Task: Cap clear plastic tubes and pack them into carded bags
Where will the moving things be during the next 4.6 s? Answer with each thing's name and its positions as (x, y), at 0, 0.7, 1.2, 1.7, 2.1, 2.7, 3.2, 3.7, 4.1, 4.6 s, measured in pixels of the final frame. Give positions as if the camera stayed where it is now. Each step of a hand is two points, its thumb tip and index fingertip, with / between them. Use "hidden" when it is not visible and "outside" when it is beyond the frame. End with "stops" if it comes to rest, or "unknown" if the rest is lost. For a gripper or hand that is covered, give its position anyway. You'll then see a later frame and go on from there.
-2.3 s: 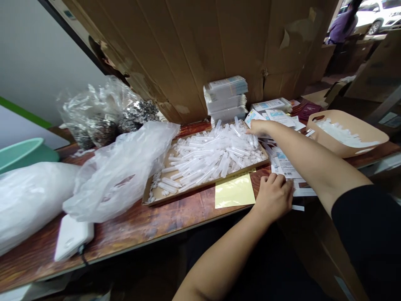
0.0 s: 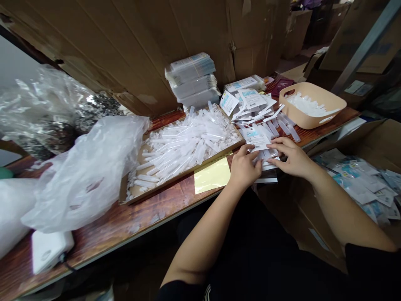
clear bag with blue-and-white card: (257, 139) (257, 138) (263, 154) (260, 154) (247, 89) (239, 97) stops
bunch of clear capped tubes: hidden hidden hidden hidden hidden (256, 131) (240, 119) (221, 130) (224, 125) (260, 165)
left hand: (260, 160)/(261, 154) (257, 153)/(256, 154) (261, 170)/(265, 162) (253, 171)/(256, 166) (252, 166)/(250, 164) (261, 168)/(259, 171) (260, 166)/(259, 163) stops
right hand: (268, 160)/(264, 148) (264, 149)/(264, 143) (276, 165)/(268, 163) (275, 165)/(264, 163) (256, 88)/(249, 87) (254, 133)/(255, 130) (239, 120)/(237, 120) (221, 142)/(221, 137) (224, 129)/(221, 126) (278, 176)/(264, 177)

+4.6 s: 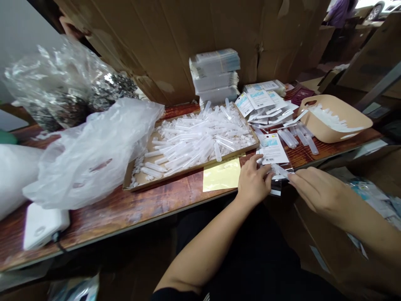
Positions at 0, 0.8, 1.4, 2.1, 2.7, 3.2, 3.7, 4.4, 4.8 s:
left hand: (272, 173)/(272, 167) (269, 178)/(272, 168) (277, 183)/(275, 169) (274, 171)/(273, 170) (268, 168)/(271, 150) (270, 165)/(273, 151) (268, 165)/(272, 146) (267, 171)/(276, 157) (264, 170)/(273, 157)
right hand: (299, 187)/(283, 186) (287, 191)/(280, 182) (287, 176)/(280, 169) (285, 163)/(278, 163) (285, 163)/(280, 164) (284, 162)/(271, 151) (288, 163)/(275, 154) (287, 169)/(278, 161) (285, 168)/(276, 162)

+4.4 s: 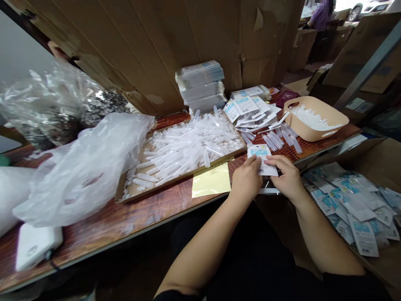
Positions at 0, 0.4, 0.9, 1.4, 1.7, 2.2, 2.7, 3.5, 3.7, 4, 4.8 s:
white adhesive backing strip: hidden hidden hidden (264, 178) (264, 178) (263, 178) (260, 183) (321, 96) (321, 126) (322, 109) hidden
left hand: (254, 174)/(262, 159) (252, 172)/(260, 159) (254, 174)/(260, 160) (257, 175)/(261, 167) (256, 178)/(261, 173) (254, 178)/(247, 169) (255, 176)/(245, 171) (252, 170)/(237, 168) (257, 171)/(246, 170) (252, 176)/(250, 173) (264, 180)/(263, 173)
right hand: (272, 170)/(263, 163) (271, 169)/(261, 164) (273, 170)/(263, 163) (272, 175)/(267, 164) (271, 179)/(267, 175) (272, 174)/(270, 175) (255, 186)/(259, 188) (325, 94)/(330, 92) (311, 84)/(305, 87) (310, 103)/(321, 105) (286, 171)/(283, 170)

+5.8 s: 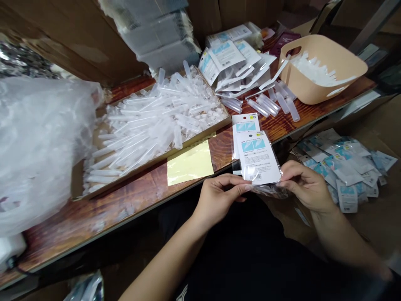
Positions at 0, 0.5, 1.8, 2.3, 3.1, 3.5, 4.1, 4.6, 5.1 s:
clear bag with blue-and-white card: (258, 158) (262, 162) (262, 161) (271, 167) (288, 227) (296, 240) (337, 226) (398, 223) (354, 181)
bunch of clear capped tubes: hidden hidden hidden hidden (280, 237) (286, 248) hidden hidden hidden
left hand: (254, 186)/(251, 186) (257, 190)/(251, 189) (257, 183)/(236, 188) (270, 195)/(238, 190) (289, 216)/(280, 212) (295, 230)/(281, 219) (324, 228)/(322, 214) (358, 213)/(358, 203) (302, 169)/(308, 150)
right hand: (281, 181)/(283, 182) (283, 185)/(288, 187) (278, 177)/(288, 185) (284, 182)/(278, 178) (330, 243)/(311, 210) (309, 220)/(305, 219) (365, 274)/outside outside (370, 170)/outside

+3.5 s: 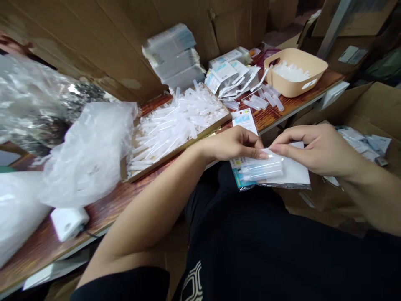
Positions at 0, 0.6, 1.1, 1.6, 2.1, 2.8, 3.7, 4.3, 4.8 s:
clear bag with blue-and-white card: (224, 71) (224, 71) (224, 71) (224, 71) (222, 69) (244, 110) (238, 127) stops
clear bag with blue-and-white card: (271, 168) (296, 157) (341, 155) (324, 143) hidden hidden hidden hidden hidden
white adhesive backing strip: hidden hidden hidden hidden hidden hidden (252, 144) (248, 156) (244, 157)
left hand: (267, 157)/(262, 159) (285, 156)/(284, 148) (319, 157)/(316, 149) (284, 140)/(286, 125) (254, 148)/(252, 130) (234, 116)/(230, 102) (233, 142)/(243, 139) (243, 147)/(240, 157) (244, 148)/(244, 155)
right hand: (270, 145)/(272, 151) (307, 173)/(323, 144) (342, 146)/(337, 153) (332, 132)/(368, 98) (226, 74)/(229, 80) (252, 95)/(253, 101) (248, 135)/(241, 132) (247, 149)/(247, 145) (247, 156)/(249, 156)

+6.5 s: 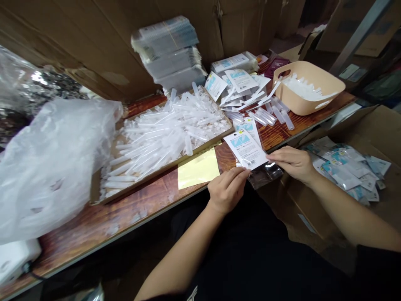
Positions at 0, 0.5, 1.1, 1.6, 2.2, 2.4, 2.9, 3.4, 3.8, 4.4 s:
clear bag with blue-and-white card: (246, 150) (247, 160) (243, 164) (241, 164) (241, 164) (237, 162) (241, 170) (288, 212) (298, 219) (328, 228)
bunch of clear capped tubes: hidden hidden hidden hidden hidden hidden hidden (275, 212) (297, 222) hidden
left hand: (245, 175)/(252, 172) (244, 187)/(242, 185) (241, 191)/(237, 190) (239, 189)/(233, 193) (238, 185)/(229, 196) (237, 184)/(229, 194) (244, 192)/(236, 201) (275, 224)/(260, 208) (288, 220)/(276, 203) (343, 230)/(337, 210)
right hand: (271, 159)/(263, 160) (265, 179)/(266, 176) (267, 182)/(267, 181) (259, 180)/(264, 180) (257, 178)/(264, 182) (258, 178)/(269, 173) (255, 181)/(244, 174) (288, 222)/(282, 198) (304, 206)/(301, 199) (336, 255)/(339, 268)

